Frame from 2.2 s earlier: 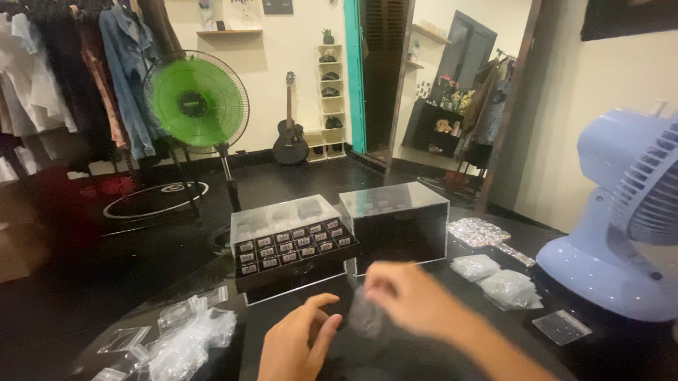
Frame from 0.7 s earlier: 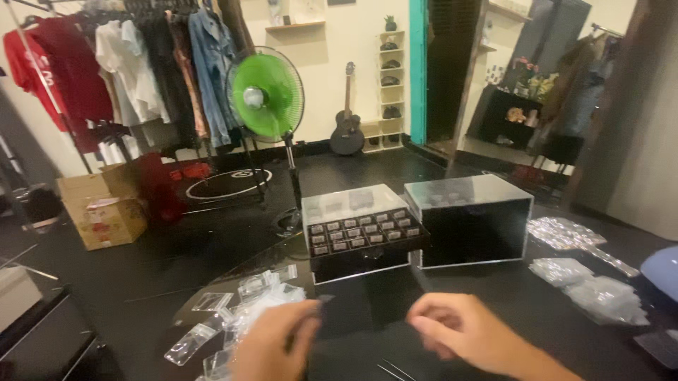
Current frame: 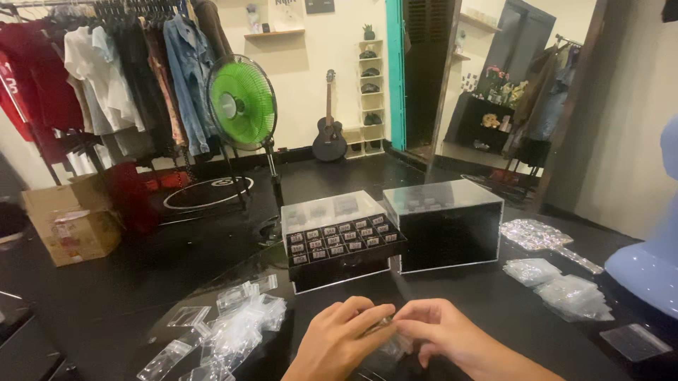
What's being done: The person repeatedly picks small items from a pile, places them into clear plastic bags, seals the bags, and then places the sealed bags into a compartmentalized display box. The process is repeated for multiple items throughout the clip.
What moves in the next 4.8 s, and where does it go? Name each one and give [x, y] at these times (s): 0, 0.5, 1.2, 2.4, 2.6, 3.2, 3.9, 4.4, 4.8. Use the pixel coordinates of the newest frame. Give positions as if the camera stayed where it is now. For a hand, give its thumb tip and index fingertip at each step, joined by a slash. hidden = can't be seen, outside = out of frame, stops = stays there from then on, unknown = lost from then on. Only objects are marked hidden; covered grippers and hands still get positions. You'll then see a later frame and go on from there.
small clear zip bag: [390, 338] [385, 340] [374, 322] [368, 318] [364, 312] [372, 314] [390, 347] [388, 345] [389, 330]
left hand: [380, 324]/[393, 323] [408, 356]/[386, 322] [380, 332]/[375, 310] [377, 329]/[368, 307] [377, 321]/[363, 298] [386, 326]/[365, 299] [382, 327]/[371, 339] [381, 320]/[373, 336] [376, 317]/[378, 326]
right hand: [393, 325]/[394, 329] [388, 322]/[393, 329] [372, 239]/[370, 242] [346, 227]/[349, 226] [362, 248]/[366, 257] [384, 295]/[378, 291] [389, 324]/[388, 330] [385, 319]/[386, 327] [390, 306]/[393, 314]

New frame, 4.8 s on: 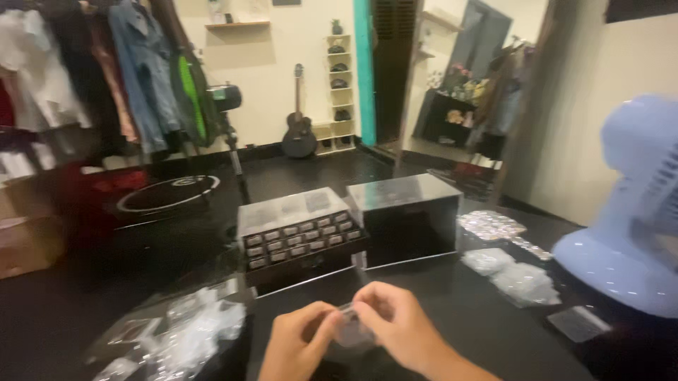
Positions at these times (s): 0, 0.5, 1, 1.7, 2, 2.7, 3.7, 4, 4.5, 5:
small clear zip bag: [353, 329] [347, 339] [342, 346] [519, 281] hidden hidden hidden hidden hidden hidden
small clear zip bag: hidden hidden hidden hidden hidden hidden [344, 339] [361, 330] [349, 342] [353, 336]
left hand: [340, 317]/[342, 326] [342, 324]/[346, 324] [344, 317]/[342, 326] [334, 327]/[339, 315] [298, 341]/[267, 371] [199, 347]/[194, 334] [345, 340]/[346, 311] [358, 332]/[368, 304] [348, 333]/[341, 341] [359, 344]/[345, 333]
right hand: [353, 305]/[357, 313] [353, 318]/[355, 324] [348, 323]/[347, 328] [515, 275]/[524, 258] [469, 243]/[473, 250] [401, 301]/[413, 310] [344, 330]/[341, 333] [360, 317]/[358, 323] [355, 336]/[348, 340] [350, 324]/[360, 328]

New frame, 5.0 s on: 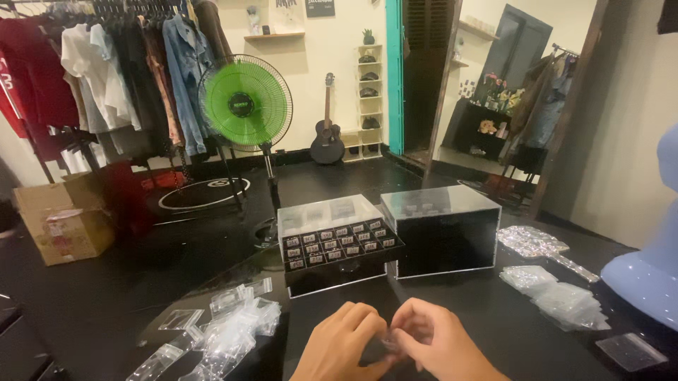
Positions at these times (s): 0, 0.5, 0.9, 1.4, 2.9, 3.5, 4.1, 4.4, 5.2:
small clear zip bag: [388, 344] [376, 330] [373, 332] [362, 328] [357, 326] [360, 326] [379, 337] [380, 352] [377, 348]
left hand: [393, 353]/[380, 340] [388, 347]/[381, 315] [385, 340]/[380, 317] [375, 333]/[367, 311] [370, 333]/[364, 314] [375, 335]/[364, 311] [383, 336]/[377, 323] [374, 331]/[372, 331] [371, 331]/[369, 332]
right hand: [385, 332]/[394, 337] [386, 330]/[391, 324] [388, 272]/[387, 272] [367, 247]/[361, 254] [361, 249]/[359, 251] [377, 307]/[384, 314] [387, 324]/[378, 325] [383, 331]/[386, 335] [387, 327]/[389, 334]

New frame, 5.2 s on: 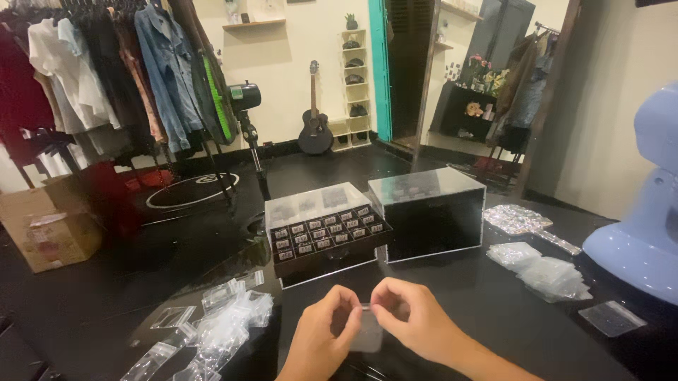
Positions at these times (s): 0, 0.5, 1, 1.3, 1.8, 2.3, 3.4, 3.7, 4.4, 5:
left hand: [359, 313]/[357, 315] [360, 311]/[359, 312] [353, 300]/[353, 311] [356, 301]/[360, 305] [359, 309]/[361, 311] [361, 312]/[363, 316] [360, 320]/[365, 308] [357, 323]/[358, 316] [220, 340]/[215, 329] [323, 322]/[337, 316]
right hand: [374, 309]/[376, 315] [371, 307]/[375, 314] [378, 300]/[380, 307] [380, 296]/[381, 305] [374, 308]/[377, 317] [376, 306]/[377, 313] [517, 229]/[521, 231] [513, 251]/[526, 245] [414, 286]/[425, 297] [367, 316]/[357, 317]

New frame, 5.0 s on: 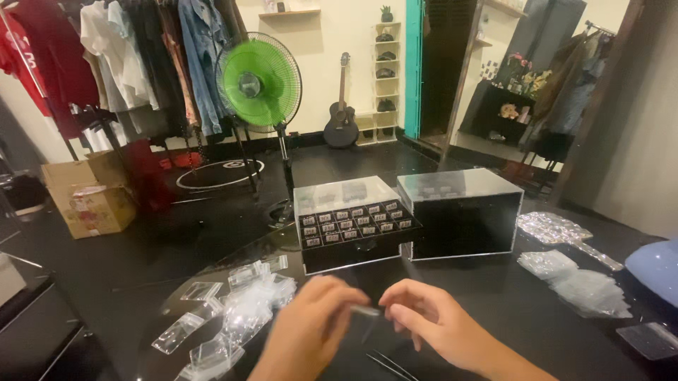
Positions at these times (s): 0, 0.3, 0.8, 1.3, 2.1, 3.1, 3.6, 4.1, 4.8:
small clear zip bag: [364, 321] [395, 304] [399, 309] [396, 329] [399, 332] [389, 323] [387, 325] [387, 328] [381, 312]
left hand: [348, 310]/[363, 306] [394, 291]/[397, 285] [392, 312]/[393, 318] [394, 310]/[397, 320] [377, 322]/[398, 327] [402, 338]/[397, 310] [399, 333]/[396, 313] [398, 339]/[397, 320] [384, 327]/[384, 307]
right hand: [392, 309]/[381, 309] [400, 299]/[399, 306] [402, 303]/[406, 316] [400, 315]/[399, 318] [394, 320]/[402, 334] [404, 324]/[406, 328] [397, 320]/[406, 327] [404, 324]/[406, 329] [384, 226]/[387, 231]

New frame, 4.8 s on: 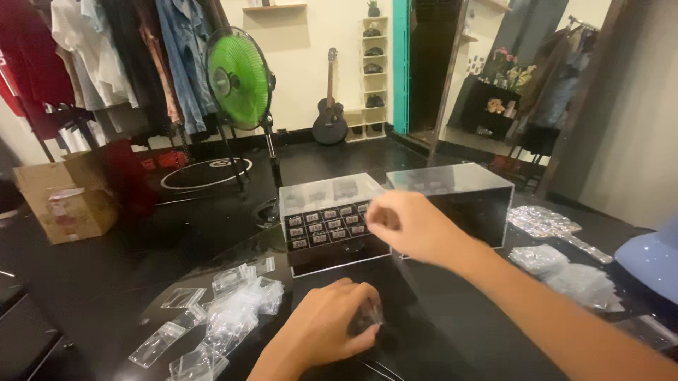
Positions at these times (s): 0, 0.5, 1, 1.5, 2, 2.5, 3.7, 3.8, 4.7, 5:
small clear zip bag: [370, 316] [364, 324] [364, 301] [367, 308] [381, 315] [386, 346] [382, 340] stops
left hand: [373, 332]/[373, 310] [370, 333]/[368, 318] [375, 315]/[367, 294] [385, 319]/[369, 297] [407, 335]/[376, 305] [376, 333]/[375, 332] [373, 326]/[371, 329] stops
right hand: [371, 226]/[374, 232] [367, 230]/[361, 233] [358, 219]/[364, 221] [379, 281]/[384, 286] [385, 313]/[389, 319] [387, 325]/[388, 334] [388, 317]/[391, 328] stops

